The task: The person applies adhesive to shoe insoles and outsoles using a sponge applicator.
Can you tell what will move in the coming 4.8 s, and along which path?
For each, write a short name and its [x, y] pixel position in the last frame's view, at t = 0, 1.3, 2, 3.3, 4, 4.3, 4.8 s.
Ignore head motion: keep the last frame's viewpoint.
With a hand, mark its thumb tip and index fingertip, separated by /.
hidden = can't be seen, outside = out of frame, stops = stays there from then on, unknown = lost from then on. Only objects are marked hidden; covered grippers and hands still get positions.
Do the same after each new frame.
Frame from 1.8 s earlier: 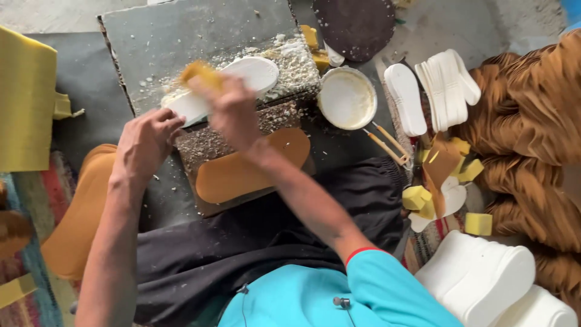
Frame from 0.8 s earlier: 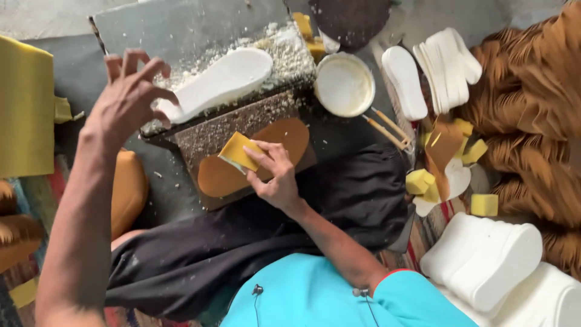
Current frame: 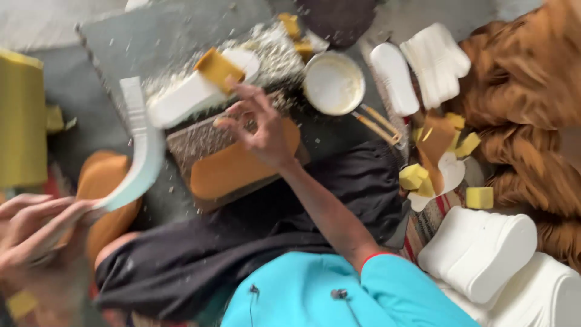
yellow sponge applicator: [219, 70] [201, 75] [201, 75] [201, 75] [201, 75] [202, 65] [317, 88]
white foam insole: [145, 154] [234, 156] [237, 154] [236, 158] hidden hidden hidden
brown sole-shaped sheet: [104, 200] [104, 200] [104, 200] [239, 198] [230, 154] [238, 160] [238, 160]
left hand: [100, 211]/[85, 205] [194, 174]/[176, 166] [200, 178]/[197, 153] [208, 240]/[211, 213] [183, 174]/[171, 167] [161, 126]/[145, 112] [158, 126]/[146, 115]
right hand: [220, 124]/[225, 89] [273, 132]/[272, 127] [281, 161]/[247, 147] [283, 165]/[282, 161] [270, 124]/[283, 112] [212, 85]/[216, 56] [330, 99]/[328, 82]

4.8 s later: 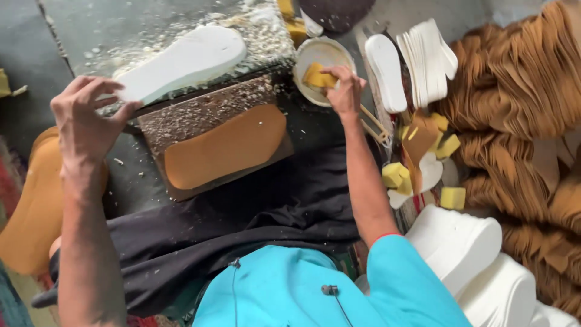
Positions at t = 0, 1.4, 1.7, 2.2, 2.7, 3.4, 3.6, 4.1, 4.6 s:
yellow sponge applicator: [319, 77] [185, 58] [147, 113] [257, 105] [244, 47] [236, 50] stops
white foam insole: [182, 65] [182, 65] [182, 65] [182, 65] [111, 92] [160, 195] [204, 193] [227, 147] [225, 146]
left hand: [142, 105]/[128, 91] [205, 27]/outside [189, 40]/[211, 4] [137, 106]/[140, 100] [69, 127]/[70, 135] [80, 219]/[88, 212] [143, 207]/[148, 207] [170, 170]/[154, 165] [181, 166]/[162, 166]
right hand: [329, 90]/[329, 72] [204, 70]/[199, 48] [162, 135]/[145, 110] [259, 121]/[268, 96] [242, 77]/[249, 46] [220, 145]/[212, 139] [253, 168]/[248, 156] [274, 117]/[284, 100] [273, 129]/[263, 126]

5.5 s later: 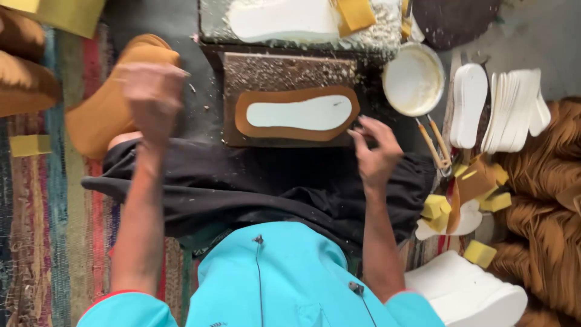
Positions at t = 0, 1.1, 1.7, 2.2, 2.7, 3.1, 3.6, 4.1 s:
yellow sponge applicator: [355, 15] [355, 15] [355, 15] [361, 10] [421, 87] [336, 21] [268, 3] [305, 20]
brown sole-shaped sheet: [116, 102] [310, 117] [298, 114] stops
left hand: [175, 73]/[174, 72] [260, 122]/[259, 102] [230, 102]/[222, 91] [243, 47]/[244, 35] [239, 50]/[243, 34] [231, 43]/[250, 32] [233, 47]/[243, 41] outside
right hand: [353, 129]/[357, 117] [365, 113]/[367, 107] [379, 131]/[379, 136] [352, 39]/[371, 11] [416, 102]/[429, 89] [325, 43]/[335, 25] [297, 26]/[293, 7] [285, 40]/[298, 13]

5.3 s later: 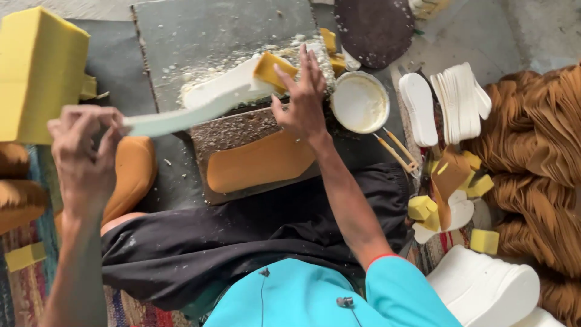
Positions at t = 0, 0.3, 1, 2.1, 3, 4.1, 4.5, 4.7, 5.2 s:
yellow sponge applicator: [274, 71] [307, 71] stops
white foam insole: [198, 112] [214, 159] [261, 202] [264, 153] [279, 150] stops
left hand: [127, 127]/[122, 125] [143, 177]/[140, 172] [205, 210]/[204, 207] [218, 167]/[198, 158] [243, 154]/[222, 133] [205, 169]/[165, 153] [160, 168]/[130, 169] [154, 173]/[129, 173] [151, 178]/[136, 174]
right hand: [276, 100]/[275, 70] [276, 134]/[278, 116] [306, 169]/[306, 158] [300, 156]/[282, 139] [265, 230]/[248, 194] [334, 264]/[326, 253] [394, 323]/[392, 321] outside/[387, 322] [389, 323]/[381, 318]

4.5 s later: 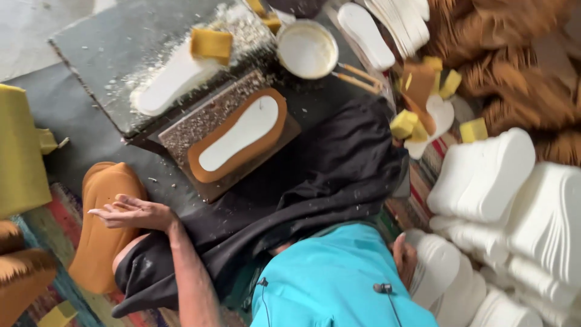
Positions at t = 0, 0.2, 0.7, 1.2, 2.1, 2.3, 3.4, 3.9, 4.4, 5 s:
yellow sponge applicator: [211, 45] [211, 45] [211, 45] [211, 45] [211, 45] [211, 45] [211, 45] [211, 45] [211, 45] [199, 68]
brown sole-shaped sheet: [104, 229] [104, 229] [104, 229] [104, 229] [104, 229] [104, 229] [171, 208] [203, 154] [199, 160] [185, 154]
left hand: [118, 200]/[90, 212] [116, 208]/[94, 218] [118, 214]/[103, 217] [118, 215]/[104, 218] [125, 212]/[112, 216] [122, 214]/[119, 209] [153, 226]/[157, 213] [157, 204]/[153, 194] [159, 192]/[154, 188] [129, 149]/[116, 143]
right hand: [396, 242]/[396, 243] [402, 247]/[395, 247] [396, 246]/[390, 247] [407, 248]/[392, 253] [414, 242]/[399, 248] [403, 218]/[399, 225] [223, 221]/[226, 190] [247, 129]/[246, 120] [231, 127]/[242, 118] [208, 77]/[195, 58]

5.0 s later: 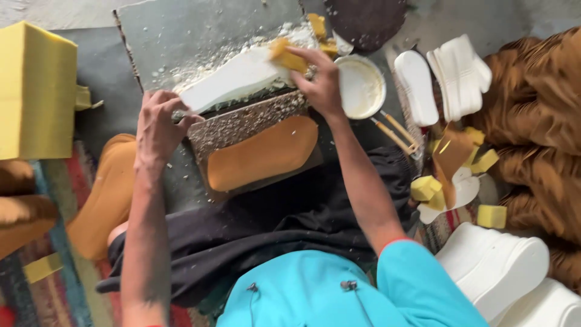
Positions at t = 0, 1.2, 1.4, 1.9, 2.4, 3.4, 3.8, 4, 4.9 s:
yellow sponge applicator: [288, 56] [287, 51] [219, 66] [242, 67] [248, 82] [267, 62] stops
white foam insole: [234, 79] [234, 79] [234, 79] [234, 79] [234, 79] [209, 153] [265, 147] [262, 154] [260, 150]
left hand: [196, 114]/[187, 105] [176, 119]/[185, 108] [179, 122]/[188, 112] [256, 48]/[273, 18] [189, 112]/[191, 92] [142, 179]/[138, 178] [211, 167]/[199, 162] [214, 169]/[195, 157] [223, 167]/[206, 159]
right hand: [295, 71]/[293, 48] [271, 66]/[251, 66] [241, 86]/[228, 71] [243, 84]/[243, 67] [244, 107]/[233, 85] [269, 127]/[268, 111] [317, 126]/[327, 114] [308, 127]/[318, 113] [306, 165]/[271, 148]

